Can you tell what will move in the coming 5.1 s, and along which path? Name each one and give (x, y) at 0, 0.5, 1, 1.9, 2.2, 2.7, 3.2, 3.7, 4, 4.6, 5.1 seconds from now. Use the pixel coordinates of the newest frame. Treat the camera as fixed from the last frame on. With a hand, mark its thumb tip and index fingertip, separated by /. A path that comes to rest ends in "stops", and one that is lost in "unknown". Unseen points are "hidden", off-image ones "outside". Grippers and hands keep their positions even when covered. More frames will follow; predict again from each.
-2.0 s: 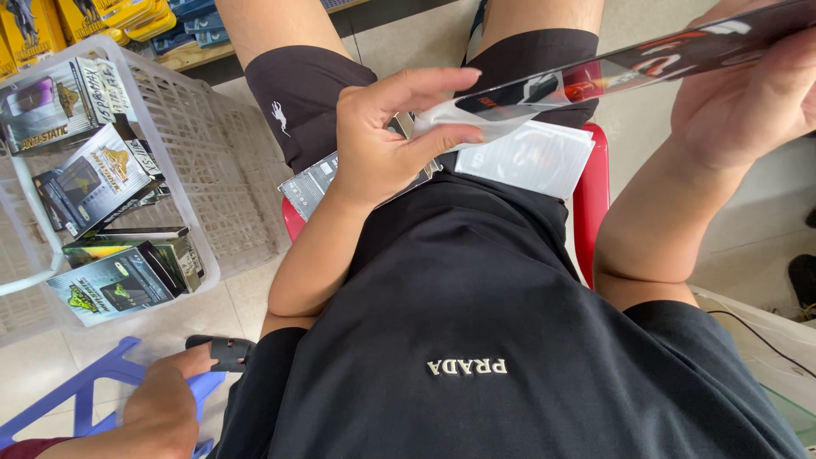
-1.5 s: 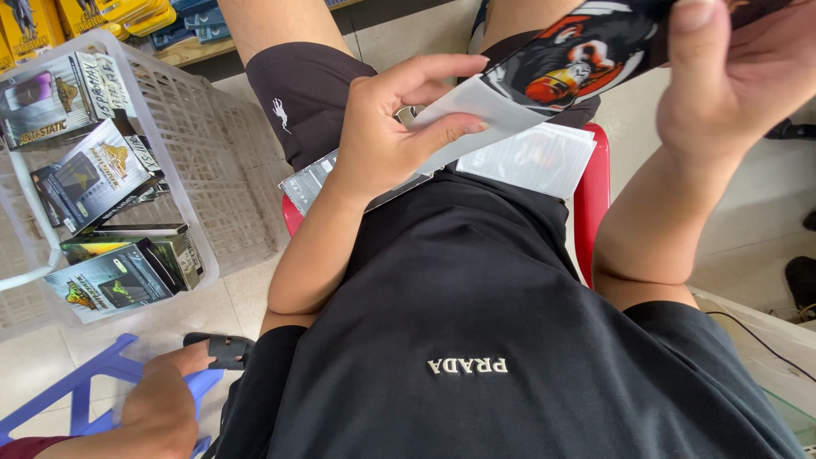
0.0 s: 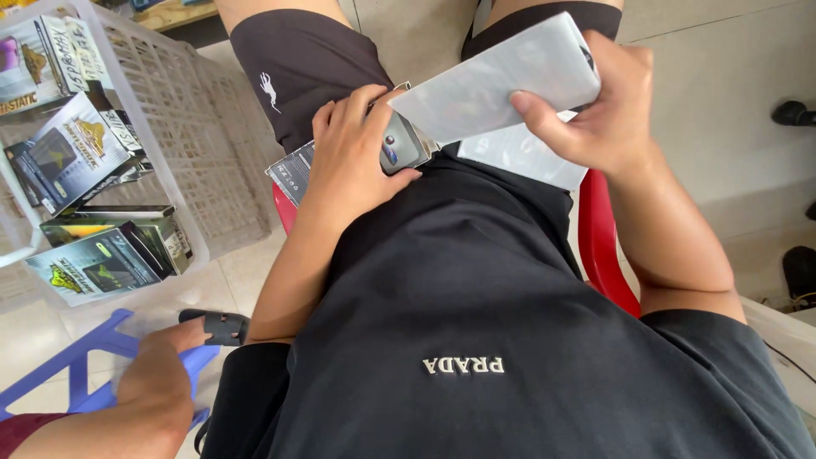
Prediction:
black screen protector box: (351, 150) (378, 137) (370, 152) (375, 155) (387, 154) (369, 144) (367, 140) (317, 184) stops
gorilla-print glass screen protector: (497, 84) (548, 97) (526, 132) (452, 153) hidden hidden hidden hidden hidden hidden hidden
white translucent sleeve: (492, 84) (546, 96) (526, 132) (452, 153) hidden hidden hidden hidden hidden hidden hidden
gorilla-print glass screen protector: hidden hidden hidden hidden hidden hidden hidden (509, 122) (503, 127) (490, 136) (480, 144)
white translucent sleeve: (523, 153) (523, 153) (523, 153) (523, 153) (523, 153) (514, 141) (531, 113) (480, 164) (475, 190) (452, 203) (456, 177)
left hand: (413, 174)/(398, 96) (414, 163)/(364, 87) (416, 176)/(371, 111) (428, 180)/(390, 116) (427, 183)/(389, 118) (428, 176)/(426, 80) (435, 165)/(426, 89) (474, 232)/(523, 107) (501, 220)/(554, 132) (476, 233)/(502, 170) (476, 212)/(509, 153)
right hand: (521, 93)/(550, 75) (560, 116)/(640, 76) (553, 147)/(622, 103) (498, 187)/(519, 102) (528, 123)/(529, 70) (480, 134)/(484, 91) (513, 80)/(531, 60) (537, 113)/(572, 67) (577, 120)/(627, 56) (521, 153)/(537, 134) (526, 117)/(531, 103)

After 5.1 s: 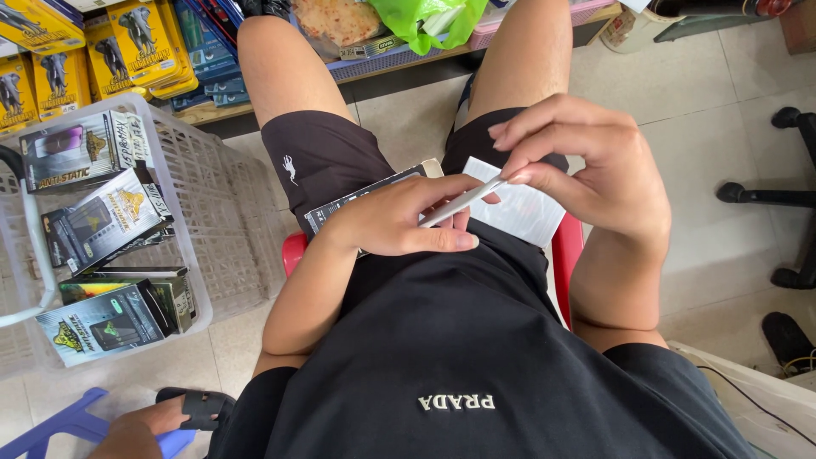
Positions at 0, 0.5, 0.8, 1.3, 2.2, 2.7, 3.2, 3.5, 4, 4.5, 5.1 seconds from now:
gorilla-print glass screen protector: (474, 195) (500, 171) (529, 158) (623, 188) (395, 120) (389, 106) (396, 109) (420, 123) (452, 150) (500, 161) (620, 139)
white translucent sleeve: (459, 204) (458, 197) (462, 195) (449, 133) (332, 73) (329, 68) (341, 77) (375, 78) (417, 94) (475, 122) (470, 153)
left hand: (472, 246)/(497, 204) (469, 230)/(492, 200) (466, 224)/(477, 206) (457, 180)/(484, 169) (335, 107)/(429, 81) (328, 104)/(416, 77) (342, 111)/(398, 98) (367, 118)/(419, 106) (407, 129)/(476, 151) (453, 157)/(490, 160) (458, 161)/(448, 136)
right hand: (507, 175)/(510, 166) (526, 142)/(540, 140) (604, 109)/(600, 116) (732, 101)/(714, 102) (415, 270)/(379, 220) (400, 264)/(360, 211) (421, 243)/(367, 190) (459, 189)/(392, 139) (515, 132)/(448, 74) (532, 128)/(534, 102) (691, 121)/(686, 97)

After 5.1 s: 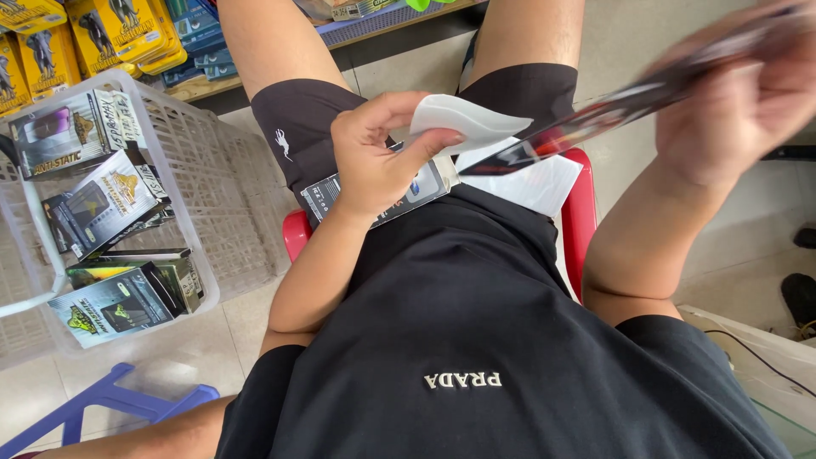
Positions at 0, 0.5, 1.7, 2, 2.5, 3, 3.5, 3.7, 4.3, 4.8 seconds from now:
black screen protector box: (376, 190) (376, 190) (376, 190) (376, 190) (376, 190) (366, 190) (381, 165) (380, 167) (385, 176) (400, 196)
gorilla-print glass screen protector: (631, 102) (629, 68) (506, 88) (463, 114) (476, 129) (496, 127) (543, 163) (559, 174) (486, 196) (449, 205)
white translucent sleeve: (462, 125) (453, 125) (458, 142) (448, 136) (467, 134) (494, 127) (543, 163) (559, 174) (484, 196) (445, 205)
left hand: (452, 134)/(441, 107) (455, 132)/(437, 98) (460, 127)/(454, 104) (446, 116)/(440, 96) (467, 140)/(460, 108) (420, 205)/(413, 138) (422, 189)/(389, 136) (420, 188)/(387, 138) (435, 204)/(408, 147) (443, 237)/(409, 143)
right hand: (712, 77)/(707, 50) (768, 63)/(756, 36) (575, 61)/(589, 27) (510, 91)/(506, 71) (479, 139)/(475, 85) (532, 125)/(551, 112) (578, 165)/(630, 148) (591, 181)/(637, 160) (499, 252)/(532, 148) (499, 313)/(469, 224)

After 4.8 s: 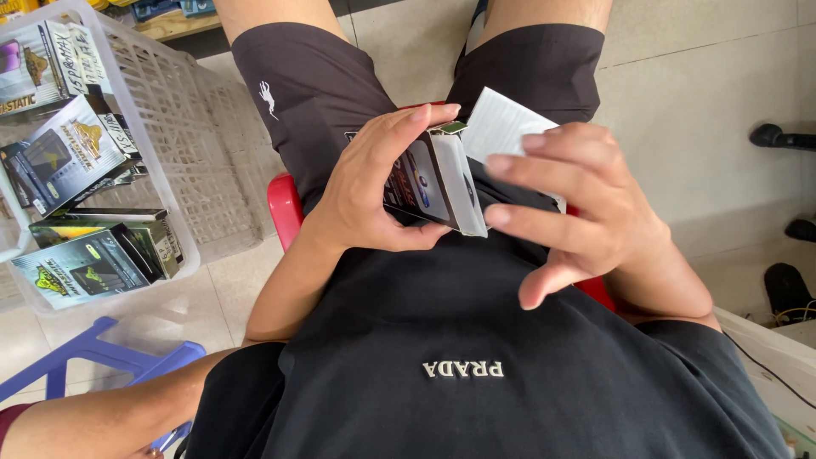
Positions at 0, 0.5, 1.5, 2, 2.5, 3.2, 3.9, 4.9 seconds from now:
black screen protector box: (414, 179) (418, 177) (337, 194) stops
gorilla-print glass screen protector: hidden hidden (547, 91) (530, 131) (512, 151) (527, 153) (732, 43) (431, 44)
white translucent sleeve: (507, 130) (507, 130) (517, 151) (495, 166) (480, 180) (489, 183) (455, 100) (367, 42)
left hand: (451, 220)/(426, 113) (449, 216)/(431, 111) (472, 209)/(510, 104) (493, 217)/(544, 180) (483, 218)/(517, 173) (489, 220)/(521, 179) (466, 131)/(489, 121) (350, 55)/(466, 40)
right hand: (511, 311)/(486, 211) (499, 262)/(481, 169) (531, 126)/(591, 73) (584, 125)/(577, 125) (548, 140)/(553, 139) (538, 157)/(552, 138) outside (465, 198)/(440, 105)

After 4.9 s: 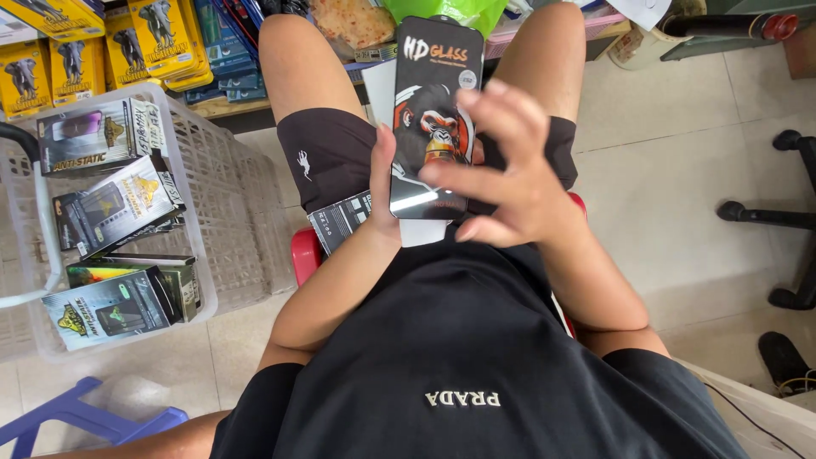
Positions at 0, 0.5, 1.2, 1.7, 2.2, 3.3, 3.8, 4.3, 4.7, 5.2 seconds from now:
black screen protector box: (372, 217) (372, 217) (372, 217) (372, 217) (372, 217) (372, 217) (372, 217) (372, 217) (372, 217) (393, 191)
gorilla-print glass screen protector: (436, 117) (415, 115) (450, 135) (474, 158) (525, 176) (565, 113) (503, 141) (461, 154) (469, 157) (518, 154)
white translucent sleeve: (389, 115) (420, 212) (412, 147) (435, 143) (473, 181) (474, 187) (467, 179) (452, 178) (458, 161) (516, 154)
left hand: (374, 124)/(462, 116) (360, 113)/(447, 90) (395, 125)/(471, 145) (430, 150)/(495, 182) (475, 174)/(487, 161) (469, 169)/(469, 142) (458, 155)/(458, 133) (449, 150)/(449, 128) (456, 162)/(450, 139) (425, 230)/(429, 159)
right hand: (463, 228)/(443, 159) (420, 259)/(385, 196) (490, 189)/(426, 121) (530, 138)/(475, 62) (543, 163)/(541, 122) (614, 98)/(694, 42) (546, 123)/(560, 117) (488, 165)/(494, 157) (466, 175)/(467, 140) (543, 160)/(551, 163)

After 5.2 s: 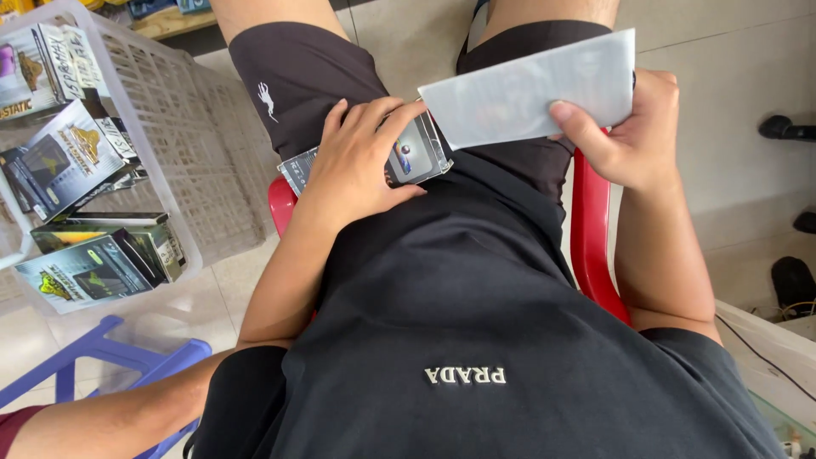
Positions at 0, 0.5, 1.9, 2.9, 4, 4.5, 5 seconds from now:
black screen protector box: (370, 159) (378, 155) (383, 163) (401, 165) (403, 164) (402, 161) (395, 161)
gorilla-print glass screen protector: (529, 92) (531, 91) (507, 202) hidden hidden hidden hidden
white translucent sleeve: (527, 92) (531, 91) (504, 202) hidden hidden hidden hidden
left hand: (418, 189)/(418, 104) (412, 183)/(417, 114) (419, 197)/(382, 132) (425, 203)/(399, 133) (433, 196)/(406, 165) (424, 200)/(417, 186) (422, 198)/(406, 139)
right hand: (561, 100)/(570, 103) (564, 105)/(569, 106) (531, 217)/(550, 192) (439, 197)/(446, 173) (435, 214)/(423, 152) (433, 209)/(422, 150) (428, 219)/(406, 160)

